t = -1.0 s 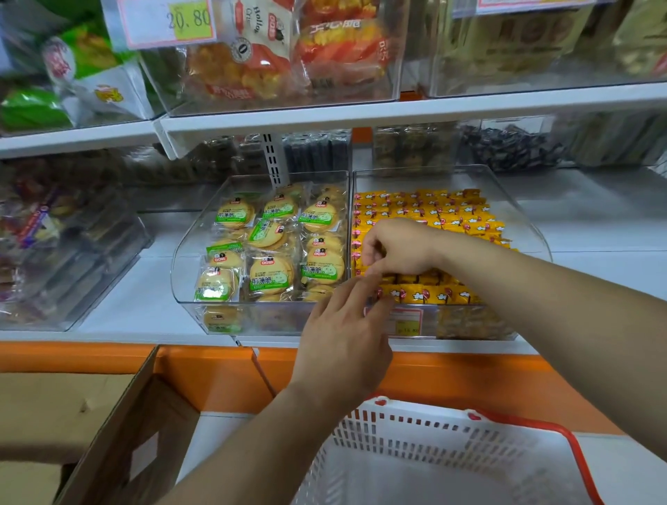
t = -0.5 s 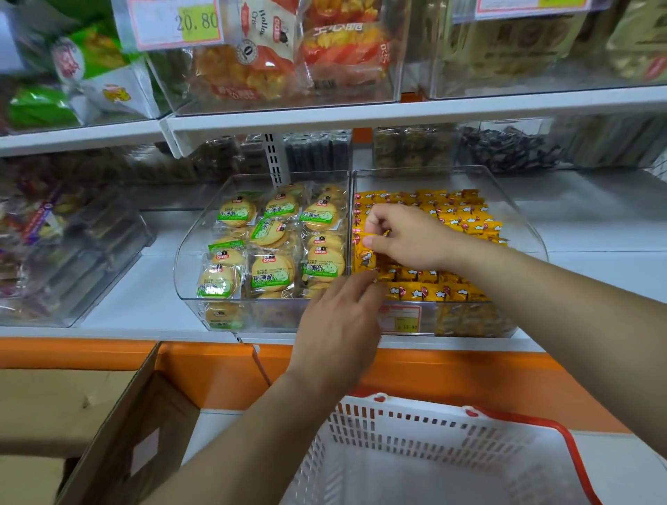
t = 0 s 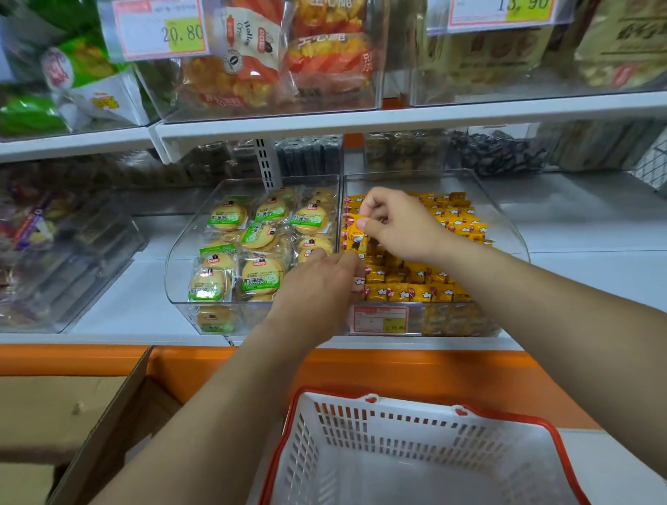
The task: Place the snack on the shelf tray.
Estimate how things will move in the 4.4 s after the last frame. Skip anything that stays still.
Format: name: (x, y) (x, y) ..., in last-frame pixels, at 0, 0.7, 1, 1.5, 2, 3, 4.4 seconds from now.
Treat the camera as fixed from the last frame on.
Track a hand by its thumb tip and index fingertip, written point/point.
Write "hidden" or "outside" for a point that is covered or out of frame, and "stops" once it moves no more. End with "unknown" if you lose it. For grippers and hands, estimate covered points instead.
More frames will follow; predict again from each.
small yellow wrapped snack: (355, 237) (353, 255) (348, 270) hidden hidden hidden hidden
left hand: (357, 300)/(358, 268) (359, 288)/(365, 282) (358, 317)/(365, 283) (412, 275)/(396, 242) (412, 251)/(400, 225) (410, 211)/(397, 190) (421, 256)/(410, 227)
right hand: (357, 220)/(362, 221) (351, 249)/(353, 250) (347, 276)/(351, 273) (419, 271)/(427, 236) (422, 244)/(432, 219) (419, 209)/(427, 190) (432, 243)/(427, 222)

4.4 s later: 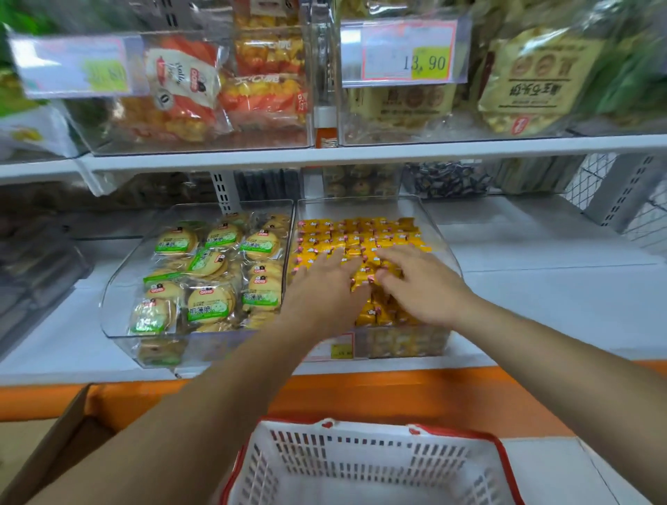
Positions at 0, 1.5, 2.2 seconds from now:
left hand: (366, 282)/(358, 253) (363, 337)/(356, 305) (370, 324)/(359, 290)
right hand: (376, 270)/(373, 248) (388, 339)/(381, 307) (381, 325)/(380, 288)

